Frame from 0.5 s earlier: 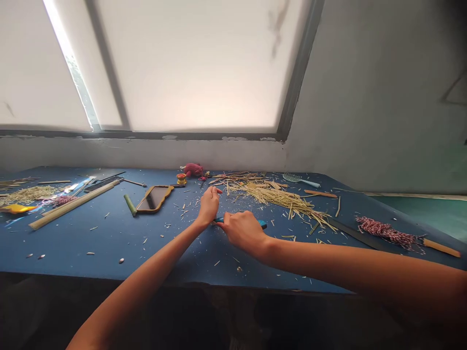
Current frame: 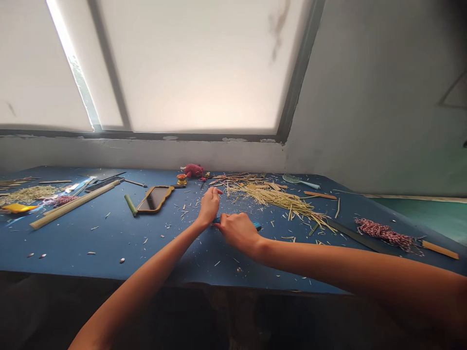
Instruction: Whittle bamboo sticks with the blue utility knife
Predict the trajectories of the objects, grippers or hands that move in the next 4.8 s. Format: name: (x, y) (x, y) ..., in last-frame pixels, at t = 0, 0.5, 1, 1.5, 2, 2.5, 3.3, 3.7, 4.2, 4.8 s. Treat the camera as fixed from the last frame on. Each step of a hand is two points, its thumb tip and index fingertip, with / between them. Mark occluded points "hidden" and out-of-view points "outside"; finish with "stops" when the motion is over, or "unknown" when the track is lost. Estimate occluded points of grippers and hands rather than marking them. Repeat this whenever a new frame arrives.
blue utility knife: (232, 224) (232, 223) (231, 222) (234, 221) (238, 223) (233, 219) (235, 219) (273, 208) (234, 200) (255, 191)
short pale bamboo piece: hidden hidden (215, 215) (216, 214) (215, 214) (215, 214) (212, 212) (209, 210) (213, 200) (233, 200)
right hand: (218, 224)/(228, 224) (217, 223)/(228, 223) (222, 223)/(232, 222) (230, 224)/(240, 223) (234, 223)/(241, 223) (230, 223)/(238, 222) (234, 222)/(241, 222) (272, 209)/(275, 215) (221, 209)/(225, 206) (242, 191)/(245, 195)

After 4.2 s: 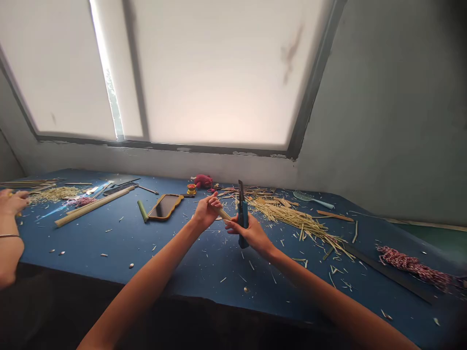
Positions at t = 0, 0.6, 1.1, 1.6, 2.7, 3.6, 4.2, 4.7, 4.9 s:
blue utility knife: (243, 214) (264, 206) (258, 212) (260, 213) (253, 209) (253, 210) stops
short pale bamboo piece: (222, 212) (242, 214) (241, 218) (243, 216) (228, 198) (228, 199) (225, 199) (224, 195) (215, 189)
left hand: (216, 195)/(216, 193) (239, 210)/(247, 221) (242, 211)/(245, 229) (242, 213)/(244, 225) (234, 200)/(235, 208) (233, 200)/(234, 209) (224, 202)/(228, 207) (223, 199)/(224, 202) (216, 191)/(219, 196)
right hand: (230, 222)/(234, 219) (252, 205)/(254, 210) (248, 210)/(252, 218) stops

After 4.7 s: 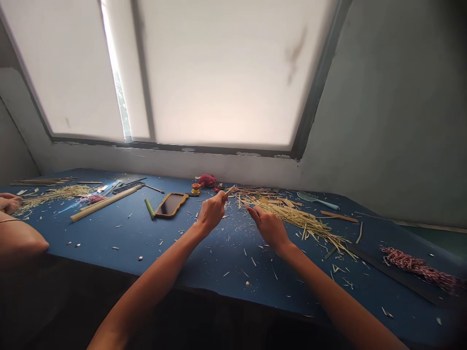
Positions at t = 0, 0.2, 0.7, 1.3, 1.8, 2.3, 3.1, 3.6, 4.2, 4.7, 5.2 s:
short pale bamboo piece: (227, 194) (219, 188) (230, 195) (230, 196) (229, 193) (229, 192) (223, 191) (231, 196) stops

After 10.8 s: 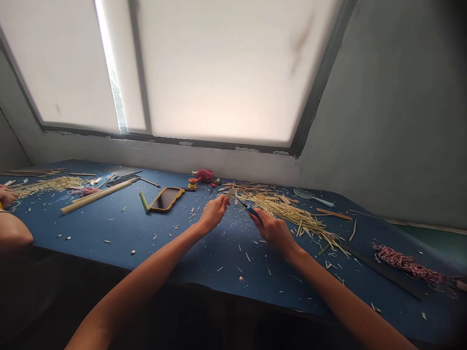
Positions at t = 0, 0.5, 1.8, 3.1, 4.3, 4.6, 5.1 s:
blue utility knife: (252, 212) (252, 211) (253, 211) (260, 211) (255, 212) (263, 203) (286, 180)
left hand: (229, 197)/(229, 206) (229, 198)/(230, 207) (229, 195)/(232, 200) (234, 195)/(231, 204) (233, 200)/(232, 211) (226, 199)/(227, 207) (216, 201)/(228, 199)
right hand: (254, 218)/(251, 212) (253, 218)/(250, 212) (252, 217)/(252, 209) (257, 216)/(257, 210) (255, 217)/(257, 217) (264, 209)/(265, 210) (279, 185)/(286, 187)

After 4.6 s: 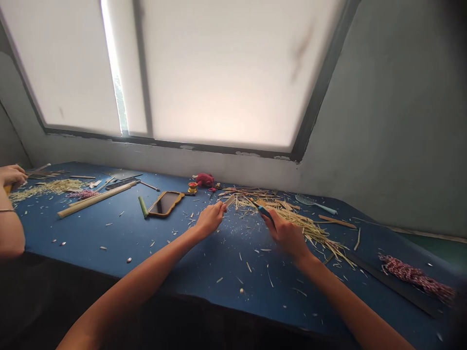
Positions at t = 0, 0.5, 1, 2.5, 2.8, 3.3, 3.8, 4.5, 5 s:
blue utility knife: (264, 212) (287, 187) (272, 187) (266, 236) (263, 235) (264, 235) (264, 233) (261, 237) (261, 253)
short pale bamboo piece: (228, 202) (225, 208) (214, 208) (210, 215) stops
left hand: (226, 208)/(227, 216) (216, 210)/(228, 207) (210, 209)/(212, 208) (242, 228)/(245, 230) (241, 226)/(244, 231) (241, 227)/(244, 232) (239, 220)/(240, 221) (231, 233)/(235, 240) (239, 241)/(236, 241)
right hand: (265, 218)/(266, 219) (280, 193)/(287, 195) (274, 193)/(272, 192) (268, 243)/(272, 240) (264, 242)/(269, 241) (266, 242)/(271, 241) (266, 240)/(273, 241) (261, 244)/(270, 242) (265, 258)/(271, 254)

